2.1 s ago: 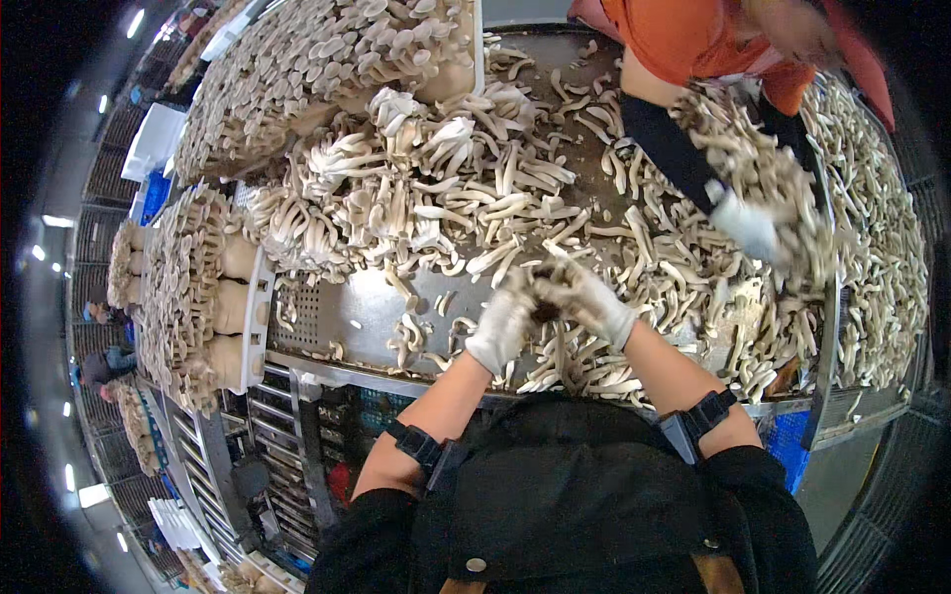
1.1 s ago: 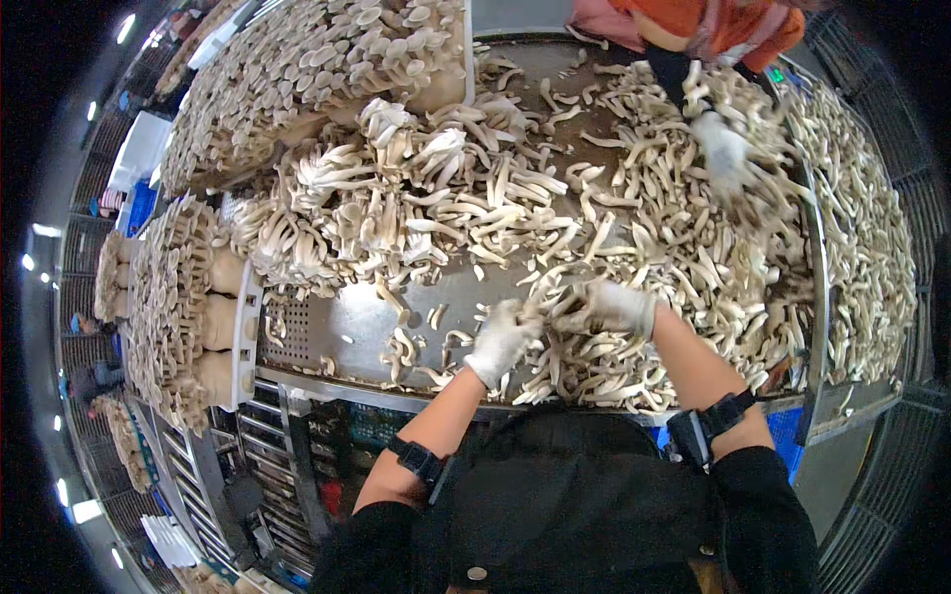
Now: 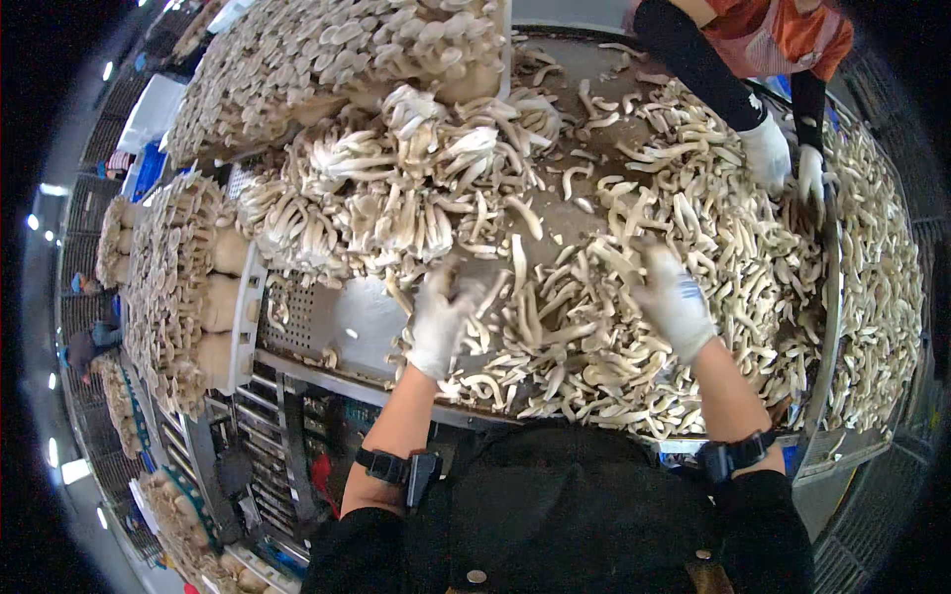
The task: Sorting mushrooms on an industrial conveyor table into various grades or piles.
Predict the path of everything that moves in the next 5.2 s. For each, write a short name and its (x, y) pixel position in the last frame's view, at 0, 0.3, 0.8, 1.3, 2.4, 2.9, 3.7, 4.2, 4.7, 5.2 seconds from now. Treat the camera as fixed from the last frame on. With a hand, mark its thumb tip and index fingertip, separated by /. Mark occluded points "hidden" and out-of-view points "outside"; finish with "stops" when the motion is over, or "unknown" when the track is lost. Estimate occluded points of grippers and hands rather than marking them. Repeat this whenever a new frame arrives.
large oyster mushroom cluster: (395, 218) (396, 209) (473, 225) (468, 265) (428, 288) (424, 285) (477, 302) (582, 344) (567, 363) hidden
long-stemmed mushroom clump: hidden hidden hidden hidden hidden hidden hidden (505, 249) (505, 249) (481, 239)
left hand: (473, 290)/(451, 257) (398, 217)/(387, 211) (484, 255)/(505, 240) (491, 300)/(499, 275) (453, 301)/(473, 277) (448, 315)/(455, 291) (515, 344)/(519, 278) (568, 341)/(578, 295) (568, 394)/(557, 331) (480, 287)/(479, 253)
right hand: (628, 280)/(632, 246) (581, 369)/(569, 350) (501, 293)/(515, 209) (526, 292)/(540, 266) (484, 327)/(505, 282) (474, 330)/(489, 284) (543, 319)/(548, 287) (605, 348)/(634, 255) (599, 317)/(635, 249) (504, 255)/(514, 230)

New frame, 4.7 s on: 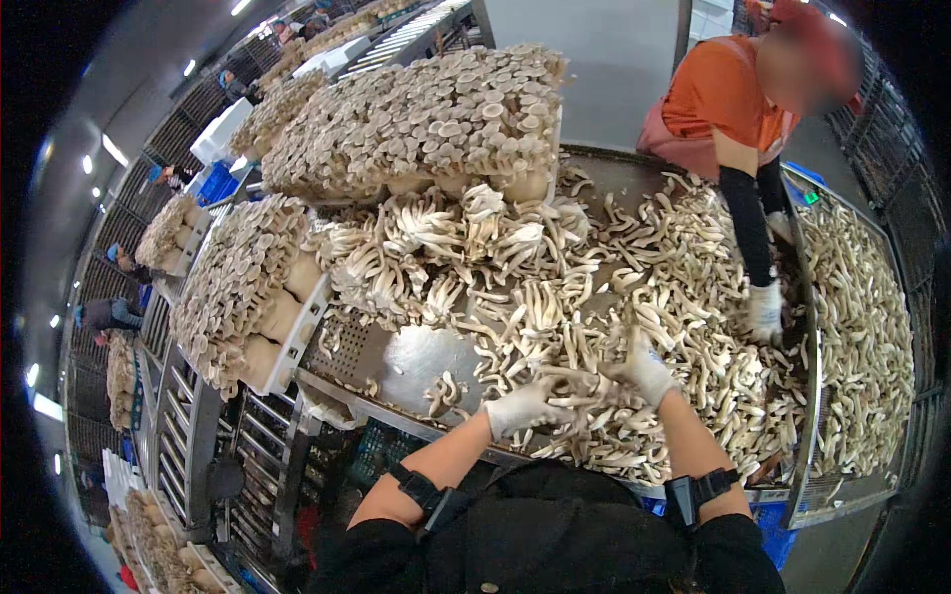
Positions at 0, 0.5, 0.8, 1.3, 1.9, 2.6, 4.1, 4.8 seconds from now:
long-stemmed mushroom clump: (538, 309) (515, 309) (538, 307) (576, 341) (553, 326) (578, 347) hidden hidden
small white-stemmed mushroom cluster: (441, 297) (441, 297) (441, 297) (441, 297) (441, 297) (441, 297) (484, 303) (562, 358)
left hand: (575, 420)/(569, 381) (508, 352)/(510, 326) (549, 329)/(546, 306) (546, 341)/(561, 311) (575, 354)/(563, 302) (594, 370)/(590, 316) (486, 330)/(470, 309) (559, 373)/(567, 344)
right hand: (602, 368)/(632, 318) (530, 328)/(540, 310) (560, 322)/(568, 306) (592, 354)/(593, 334) (628, 327)/(606, 317) (612, 347)/(604, 321) (605, 378)/(604, 364) (619, 352)/(626, 333)

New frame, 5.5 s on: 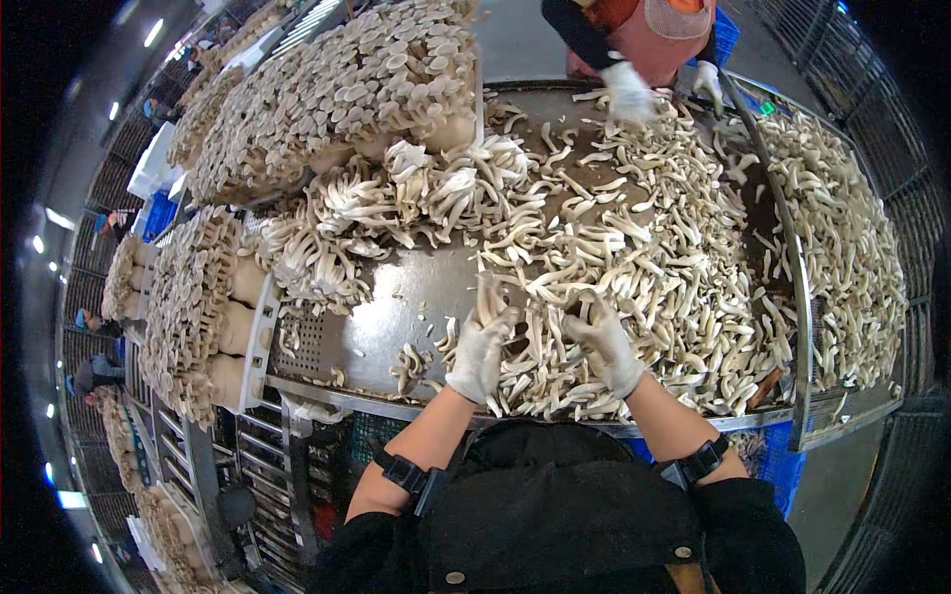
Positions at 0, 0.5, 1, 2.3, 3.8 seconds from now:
small white-stemmed mushroom cluster: (502, 304) (523, 309) hidden hidden hidden
left hand: (519, 335)/(512, 302) (532, 347)/(524, 299) (493, 364)/(503, 341) (491, 310)/(496, 292) (381, 278)/(397, 290)
right hand: (557, 333)/(558, 304) (542, 323)/(539, 306) (559, 294)/(560, 281) (512, 305)/(518, 284) (554, 250)/(549, 230)

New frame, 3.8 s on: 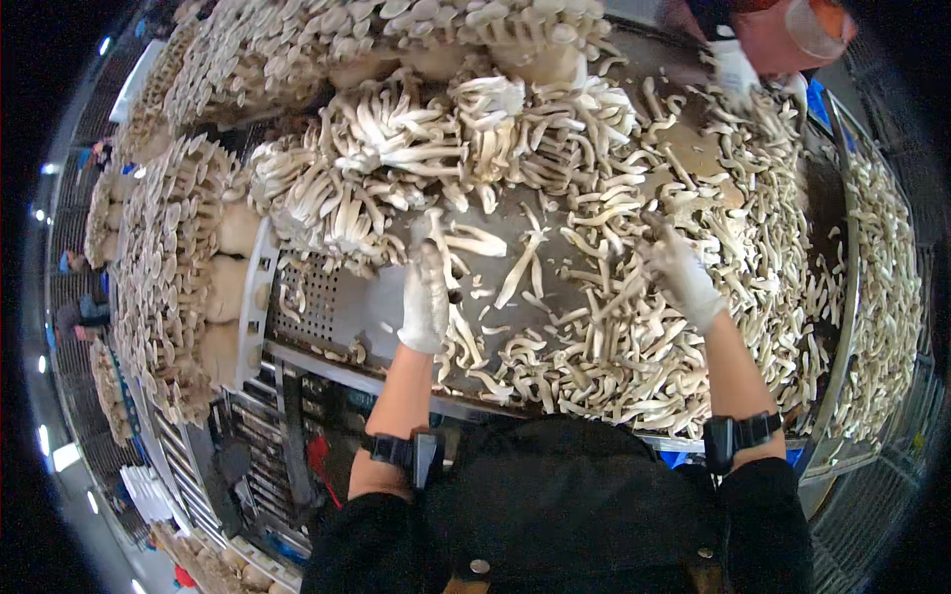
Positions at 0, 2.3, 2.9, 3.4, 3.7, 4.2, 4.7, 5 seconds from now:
blue plastic crate of mushroom scraps: (698, 463) (723, 488) (761, 487) stops
broad-capped mushroom bunch: hidden hidden hidden (609, 101) (614, 107) (601, 248) (644, 293) (636, 297)
left hand: (433, 248)/(450, 261) (600, 269)/(587, 237) (577, 391)/(584, 352) (603, 289)/(603, 251) (560, 229)/(568, 226) (609, 263)/(626, 261) (637, 334)/(644, 300) (630, 323)/(644, 303)
right hand: (656, 251)/(651, 220) (742, 494)/(756, 484) (611, 397)/(627, 348) (679, 104)/(674, 98) (610, 70)/(602, 66) (624, 268)/(625, 233) (669, 330)/(670, 290) (670, 362)/(673, 316)

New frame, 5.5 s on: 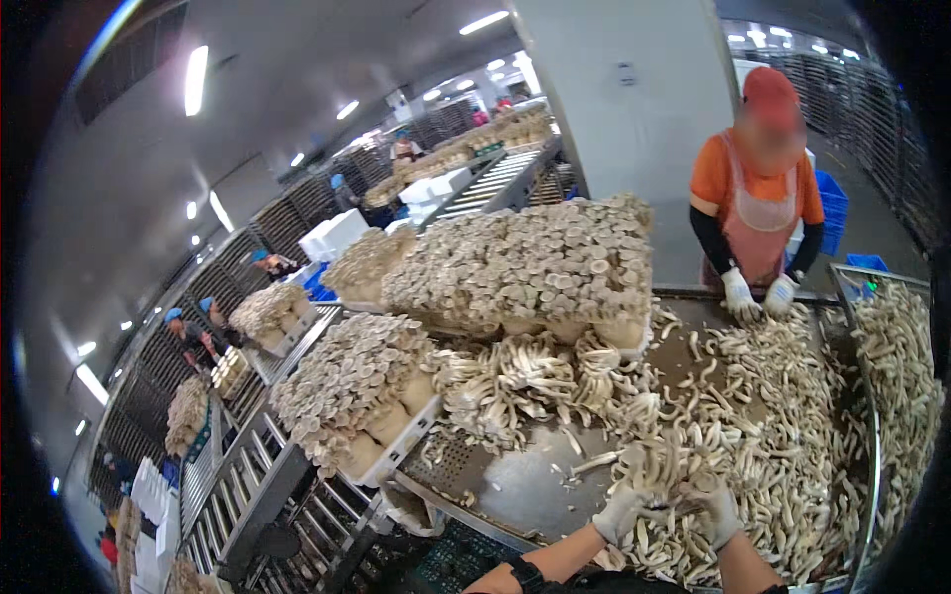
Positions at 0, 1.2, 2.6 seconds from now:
left hand: (646, 482)/(650, 465) (677, 490)/(673, 461) (678, 473)/(668, 459)
right hand: (684, 492)/(686, 476) (696, 489)/(709, 458) (691, 476)/(694, 461)

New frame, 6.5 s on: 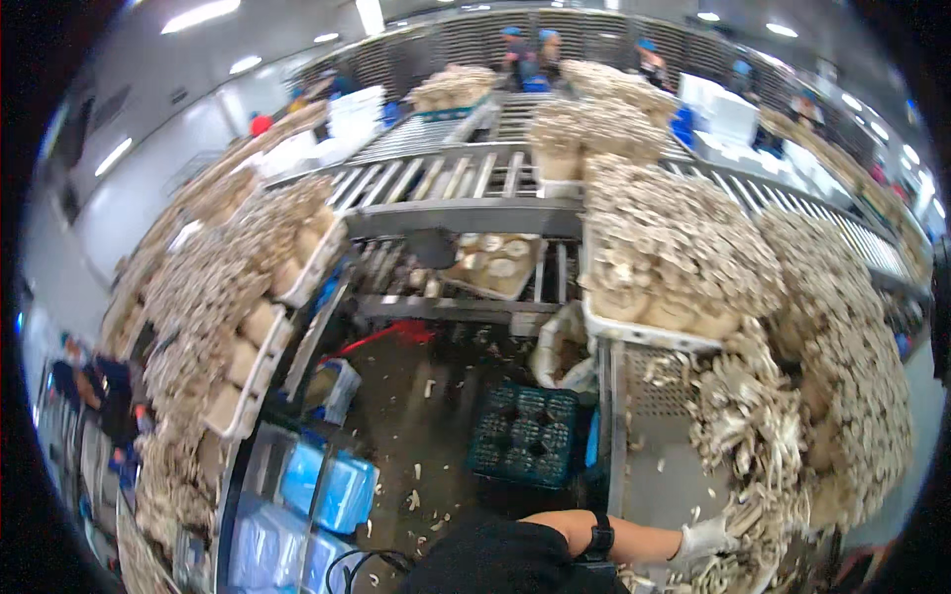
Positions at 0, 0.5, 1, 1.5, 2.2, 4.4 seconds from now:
handful of oyster mushrooms: (755, 527) (754, 493) (743, 503) (728, 516) outside hidden
pale oyster mushroom cluster: hidden hidden hidden hidden (792, 512) (726, 540)
left hand: (732, 541)/(751, 497) (727, 516)/(754, 470) (714, 514)/(745, 470) (706, 536)/(740, 507) outside (678, 534)/(684, 546)
right hand: (751, 531)/(766, 509) (753, 523)/(757, 506) (681, 438)/(682, 400) (731, 515)/(729, 493) outside (690, 548)/(709, 545)

